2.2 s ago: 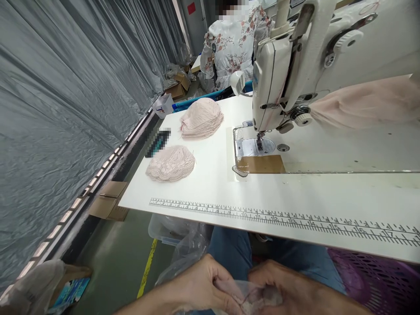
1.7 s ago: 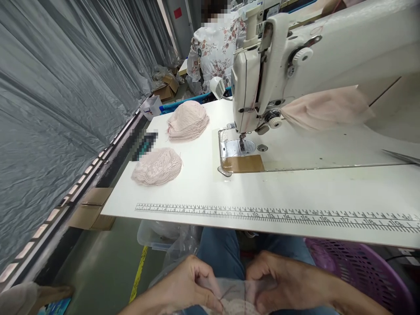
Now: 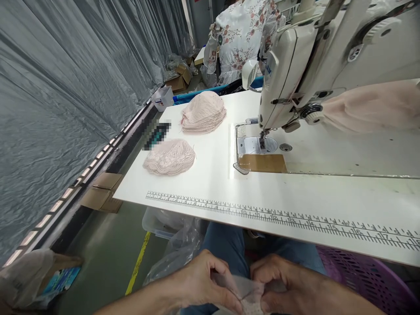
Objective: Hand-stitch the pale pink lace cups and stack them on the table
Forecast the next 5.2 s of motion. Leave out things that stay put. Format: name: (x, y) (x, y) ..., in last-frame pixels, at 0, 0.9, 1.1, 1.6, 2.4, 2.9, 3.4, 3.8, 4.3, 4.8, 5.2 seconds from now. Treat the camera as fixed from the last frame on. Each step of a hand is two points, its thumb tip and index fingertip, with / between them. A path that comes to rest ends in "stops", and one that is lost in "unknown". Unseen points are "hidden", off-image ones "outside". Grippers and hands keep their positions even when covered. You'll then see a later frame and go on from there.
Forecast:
pale pink lace cup: (244, 297) (245, 297) (246, 299) (242, 291) (249, 291) (251, 293) (253, 300) (259, 309) (257, 307) (258, 310) (265, 314)
left hand: outside/(238, 303) outside/(246, 302) outside/(244, 298) (250, 314)/(241, 283) (247, 305)/(238, 289) (244, 297)/(246, 295) (245, 300)/(244, 301) outside/(256, 314) outside/(247, 308) outside/(250, 311) outside
right hand: outside/(261, 314) outside outside (254, 313)/(273, 306) (264, 307)/(279, 307) (262, 312)/outside outside outside outside outside outside

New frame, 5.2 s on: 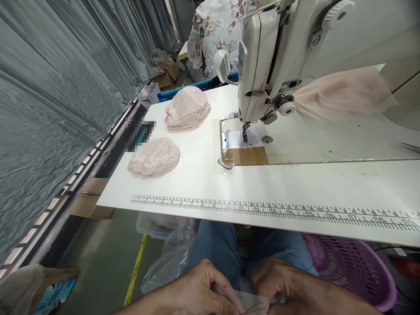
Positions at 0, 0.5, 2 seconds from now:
left hand: outside/(244, 313) outside/(244, 308) outside/(236, 300)
right hand: outside outside (252, 297)/(270, 303)

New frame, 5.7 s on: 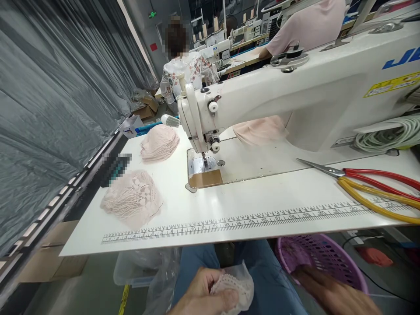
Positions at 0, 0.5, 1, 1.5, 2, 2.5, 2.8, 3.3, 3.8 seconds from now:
pale pink lace cup: (234, 289) (234, 294) (235, 300) outside (228, 311) (223, 314) outside outside outside

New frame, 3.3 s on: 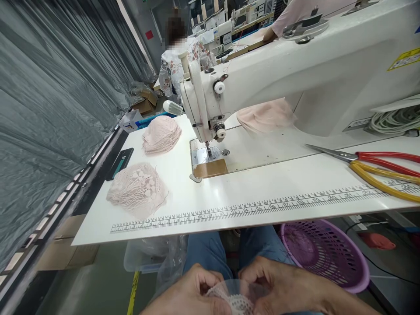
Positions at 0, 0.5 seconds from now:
left hand: outside/(222, 314) (216, 284)/(208, 307)

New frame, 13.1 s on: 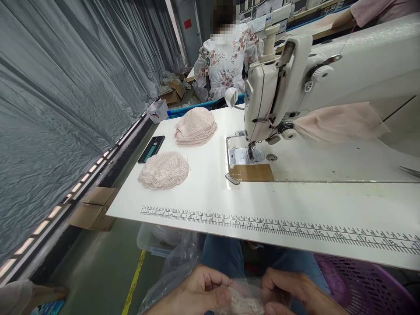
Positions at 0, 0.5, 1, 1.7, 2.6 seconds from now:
pale pink lace cup: (245, 299) (252, 312) (233, 300) (234, 308) (235, 310)
left hand: (232, 294)/(245, 297) (230, 311)/(236, 314) (212, 287)/(221, 293) outside/(229, 310) outside/(219, 313)

